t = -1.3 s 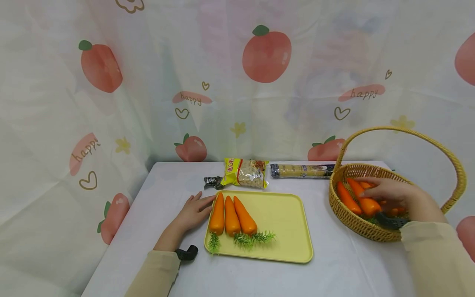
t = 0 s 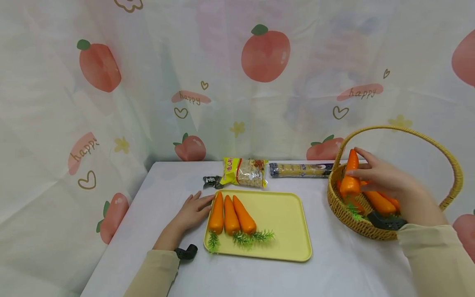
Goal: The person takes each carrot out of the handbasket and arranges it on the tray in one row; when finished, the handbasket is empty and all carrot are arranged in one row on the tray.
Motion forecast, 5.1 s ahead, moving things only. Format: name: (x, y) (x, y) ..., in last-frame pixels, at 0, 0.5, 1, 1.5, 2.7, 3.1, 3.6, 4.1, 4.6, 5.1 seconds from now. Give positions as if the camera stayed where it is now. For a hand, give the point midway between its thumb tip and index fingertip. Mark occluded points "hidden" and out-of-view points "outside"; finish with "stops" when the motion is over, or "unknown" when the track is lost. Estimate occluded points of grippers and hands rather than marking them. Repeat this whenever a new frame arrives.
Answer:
orange carrot with green leaves: (350, 177) (324, 186) (294, 197) (272, 203) (255, 216) (263, 212) stops
right hand: (358, 159) (331, 169) (299, 180) (276, 188) (263, 208) (271, 201) (304, 182) (338, 175) (356, 180) (355, 187)

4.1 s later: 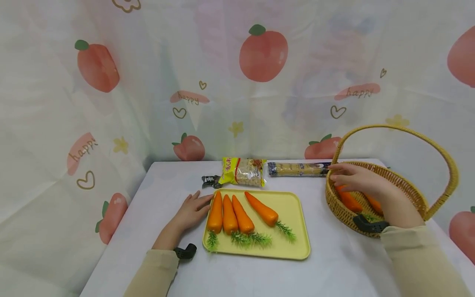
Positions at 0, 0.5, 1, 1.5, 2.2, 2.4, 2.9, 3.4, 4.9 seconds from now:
orange carrot with green leaves: (349, 200) (349, 200) (349, 200) (346, 197) (353, 192) (355, 183) (352, 176) (337, 181) (275, 205)
right hand: (336, 173) (354, 179) (352, 186) (351, 191) (357, 183) (359, 175) (359, 166) (344, 171) (279, 194)

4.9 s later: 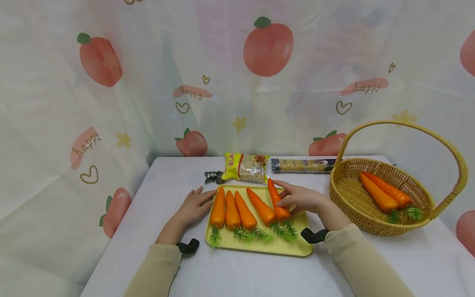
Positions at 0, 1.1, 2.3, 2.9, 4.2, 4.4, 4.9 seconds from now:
orange carrot with green leaves: (278, 202) (270, 209) stops
orange carrot with green leaves: (380, 194) (380, 194) (380, 194) (380, 194) (366, 193) stops
right hand: (283, 191) (274, 201) (348, 167) (375, 171) (373, 187) stops

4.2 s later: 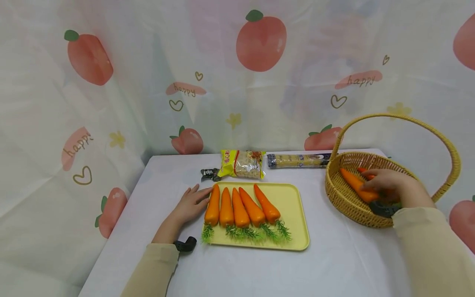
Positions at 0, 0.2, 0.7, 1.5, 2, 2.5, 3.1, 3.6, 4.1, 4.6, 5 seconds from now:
orange carrot with green leaves: (361, 187) (360, 188) (359, 187) (361, 186) (363, 170) (357, 164) (338, 172) (315, 180) (291, 194) (282, 200) (281, 202)
right hand: (369, 181) (369, 182) (366, 183) (369, 181) (371, 165) (366, 158) (346, 162) (321, 171) (296, 184) (287, 193) (285, 195)

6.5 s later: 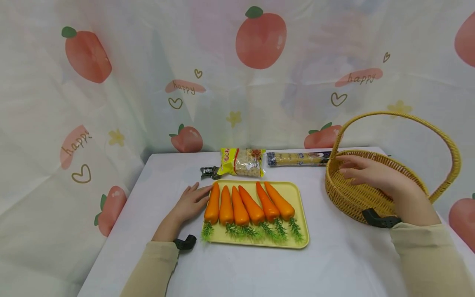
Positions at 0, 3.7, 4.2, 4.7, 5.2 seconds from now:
orange carrot with green leaves: hidden (373, 173) (363, 168) (337, 182) (302, 197)
right hand: (344, 165) (376, 162) (369, 156) (340, 170) (305, 187)

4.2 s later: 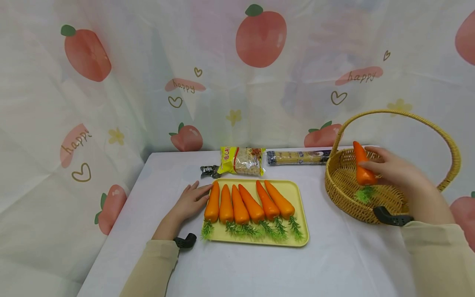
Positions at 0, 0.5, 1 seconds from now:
orange carrot with green leaves: (363, 167) (337, 181) (301, 196)
right hand: (368, 155) (340, 168) (305, 185)

